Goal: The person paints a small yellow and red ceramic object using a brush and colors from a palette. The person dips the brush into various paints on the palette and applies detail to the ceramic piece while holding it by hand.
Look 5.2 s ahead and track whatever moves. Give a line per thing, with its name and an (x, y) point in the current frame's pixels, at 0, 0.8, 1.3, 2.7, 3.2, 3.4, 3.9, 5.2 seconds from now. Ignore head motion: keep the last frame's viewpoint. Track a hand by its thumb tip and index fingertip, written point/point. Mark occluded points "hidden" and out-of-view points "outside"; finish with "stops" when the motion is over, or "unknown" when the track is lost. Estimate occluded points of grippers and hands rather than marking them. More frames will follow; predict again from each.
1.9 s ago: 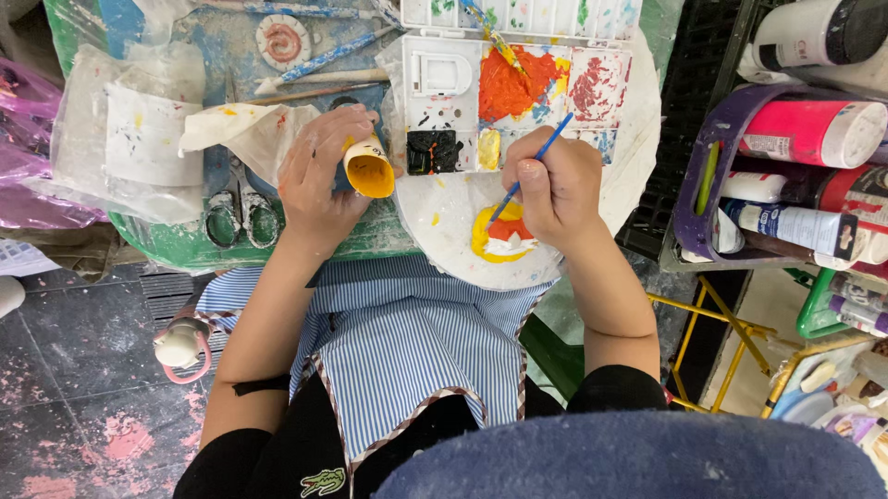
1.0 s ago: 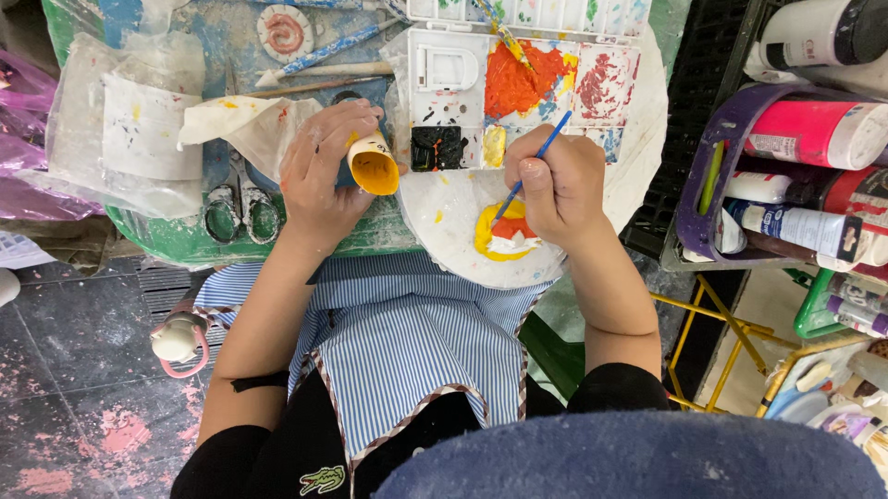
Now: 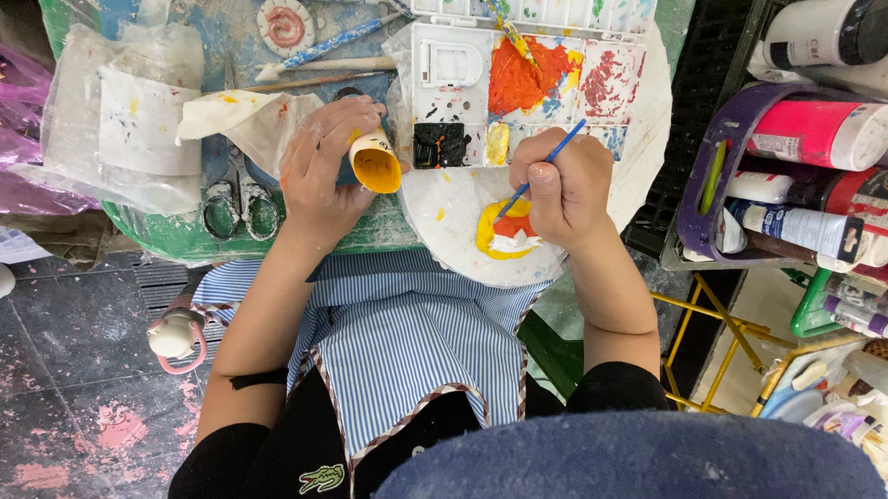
blue paintbrush: (538, 172) (539, 175) (613, 166) (529, 198) (526, 194) (526, 191) (534, 180) (627, 141)
right hand: (534, 157)/(524, 173) (534, 165)/(522, 179) (630, 160)/(610, 158) (510, 192)/(513, 197) (507, 186)/(513, 193) (513, 182)/(510, 194) (527, 163)/(518, 183) (641, 128)/(608, 138)

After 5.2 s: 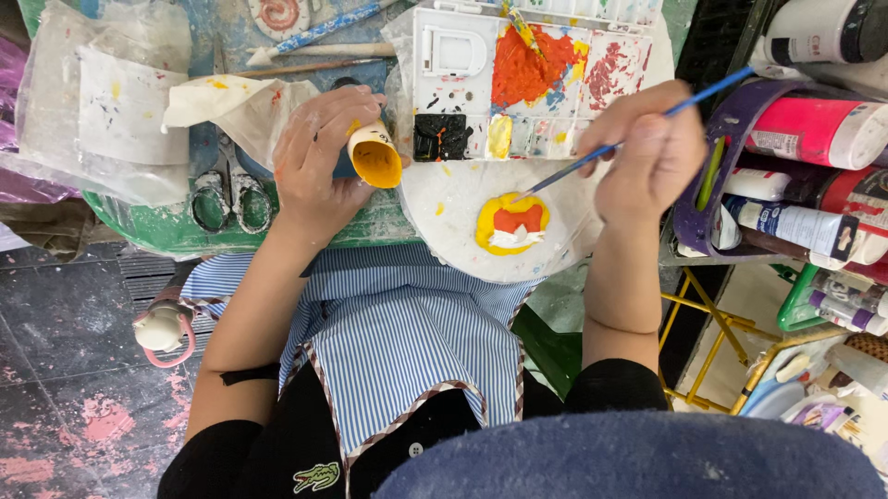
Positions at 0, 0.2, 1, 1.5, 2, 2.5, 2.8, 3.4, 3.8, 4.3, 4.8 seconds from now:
blue paintbrush: (631, 134) (631, 155) (612, 173) (613, 175) (611, 174) (614, 176) (616, 181) (633, 163) (621, 163) (612, 154) (636, 176)
cut-open yellow paint tube: (373, 155) (373, 157) (368, 163) (367, 164) (367, 164) (367, 166) (367, 165) (355, 161) (342, 187) (329, 198) (335, 186)
left hand: (403, 149)/(369, 109) (397, 143)/(369, 110) (409, 158)/(366, 119) (407, 155)/(366, 118) (408, 158)/(368, 120) (408, 158)/(366, 120) (408, 159)/(365, 119) (398, 157)/(354, 118) (370, 167)/(338, 150) (351, 178)/(326, 159) (373, 192)/(329, 147)
right hand: (647, 122)/(612, 131) (661, 142)/(634, 148) (648, 157)/(619, 163) (648, 158)/(620, 164) (644, 160)/(617, 166) (647, 163)/(619, 168) (651, 169)/(621, 172) (663, 151)/(647, 156) (647, 159)/(641, 162) (640, 175)/(641, 165) (668, 177)/(653, 173)

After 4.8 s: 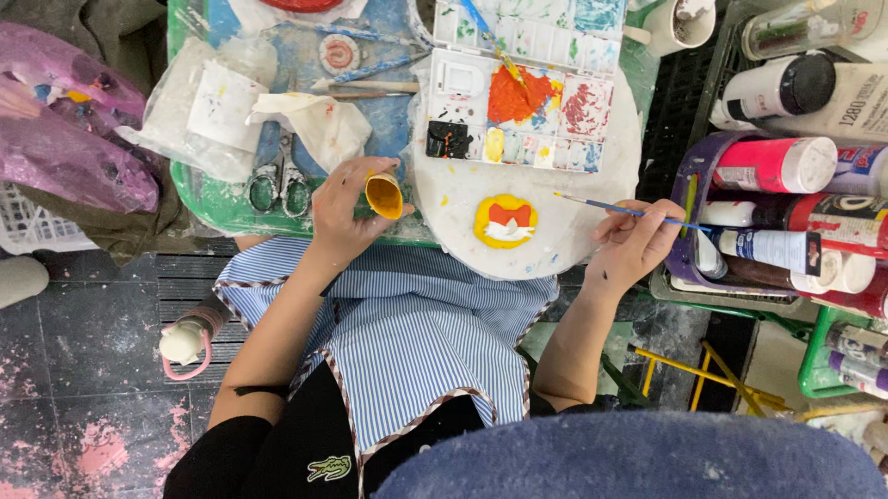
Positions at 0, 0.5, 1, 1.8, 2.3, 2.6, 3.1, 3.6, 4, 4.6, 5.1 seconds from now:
blue paintbrush: (634, 212) (637, 219) (551, 296) (554, 304) (554, 302) (554, 302) (565, 299) (577, 294) (551, 303) (546, 298) (558, 295)
right hand: (661, 212)/(649, 210) (668, 220)/(655, 216) (557, 292)/(558, 289) (548, 303)/(552, 299) (545, 298)/(552, 290) (548, 298)/(554, 291) (566, 301)/(561, 290) (577, 292)/(575, 283) (540, 298)/(546, 290) (530, 290)/(541, 283) (544, 282)/(549, 280)

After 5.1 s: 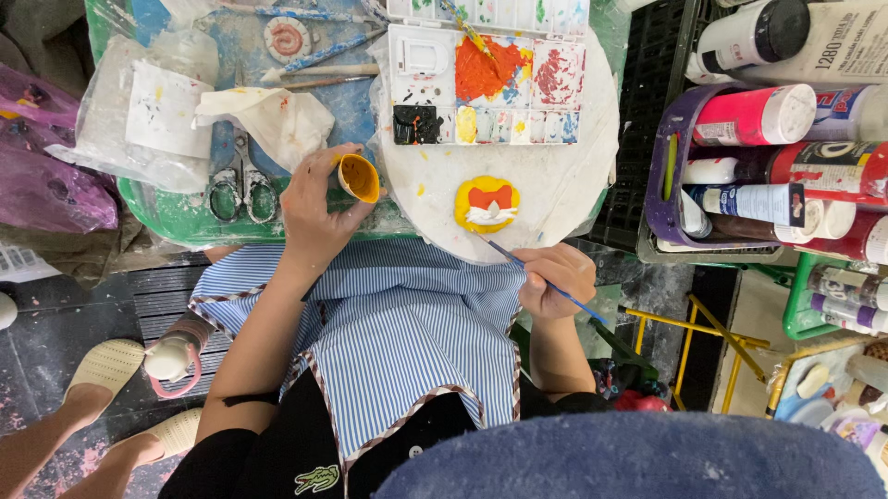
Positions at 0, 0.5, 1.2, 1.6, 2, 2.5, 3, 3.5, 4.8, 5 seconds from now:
blue paintbrush: (541, 279) (533, 282) (526, 287) (518, 289) (513, 293) (524, 298) (638, 238) (488, 275) (391, 241) (407, 252)
left hand: (382, 191)/(349, 150) (381, 191)/(350, 149) (379, 191)/(353, 149) (377, 193)/(352, 150) (379, 195)/(353, 151) (380, 192)/(353, 148) (369, 183)/(344, 153) (361, 172)/(346, 158) (370, 173)/(349, 153) (375, 175)/(349, 151)
right hand: (525, 267)/(530, 262) (515, 273)/(523, 263) (503, 279)/(516, 269) (490, 284)/(505, 271) (486, 285)/(501, 270) (510, 296)/(518, 279) (646, 261)/(644, 233) (485, 279)/(495, 275) (373, 237)/(377, 225) (393, 261)/(405, 249)

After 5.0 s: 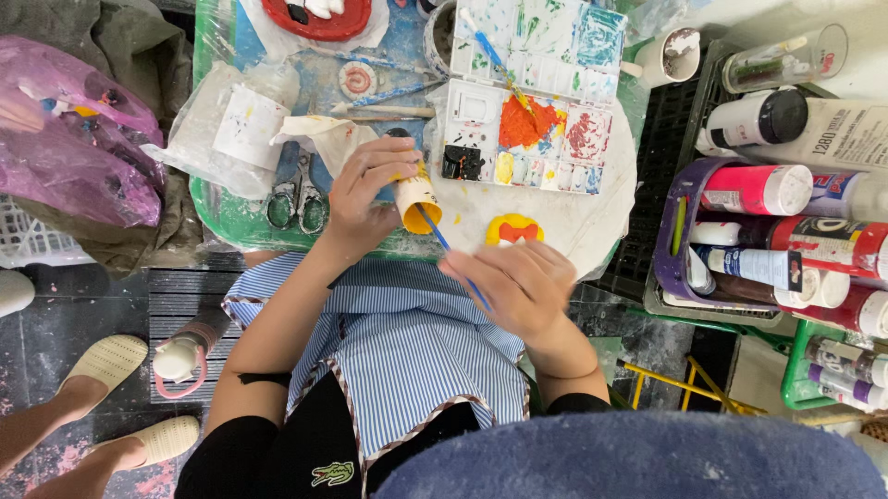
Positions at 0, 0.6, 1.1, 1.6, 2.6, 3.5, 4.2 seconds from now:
blue paintbrush: (455, 258) (636, 218) (623, 220) (615, 226) (609, 219) (629, 227) (630, 228)
cut-open yellow paint tube: (416, 201) (390, 196) (380, 196) (385, 198) (385, 198) (389, 198) (404, 205)
left hand: (426, 191)/(411, 167) (421, 204)/(393, 167) (419, 207)/(388, 170) (422, 209)/(390, 171) (425, 208)/(390, 169) (419, 209)/(391, 172) (407, 210)/(397, 183)
right hand: (440, 266)/(456, 254) (662, 222)/(645, 213) (617, 214)/(612, 217) (603, 221)/(601, 221) (600, 213)/(597, 216) (634, 220)/(627, 221) (632, 221)/(627, 218)

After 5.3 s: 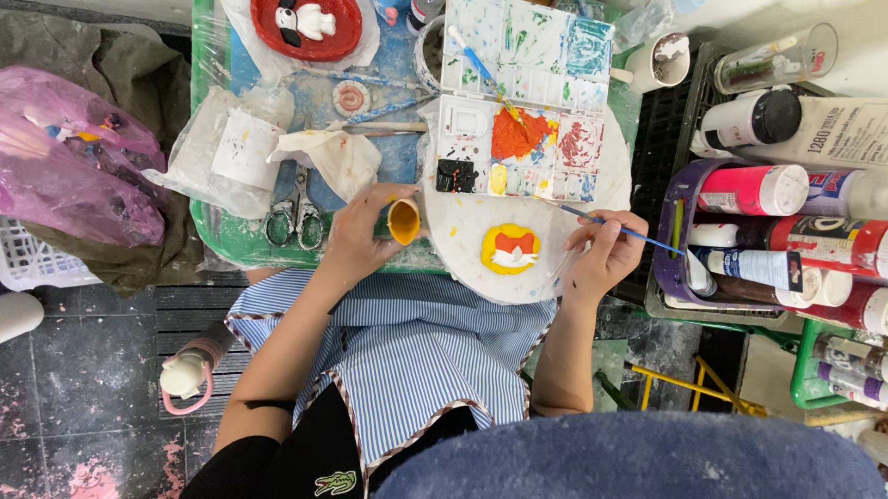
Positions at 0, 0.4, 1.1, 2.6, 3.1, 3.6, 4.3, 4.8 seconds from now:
blue ceramic figurine: (388, 10) (388, 10) (388, 10) outside outside outside outside outside
left hand: (422, 235)/(406, 193) (425, 240)/(411, 184) (289, 69)/(272, 31) (398, 19)/outside outside (388, 13)/outside (391, 24)/outside (383, 166)/(372, 114)

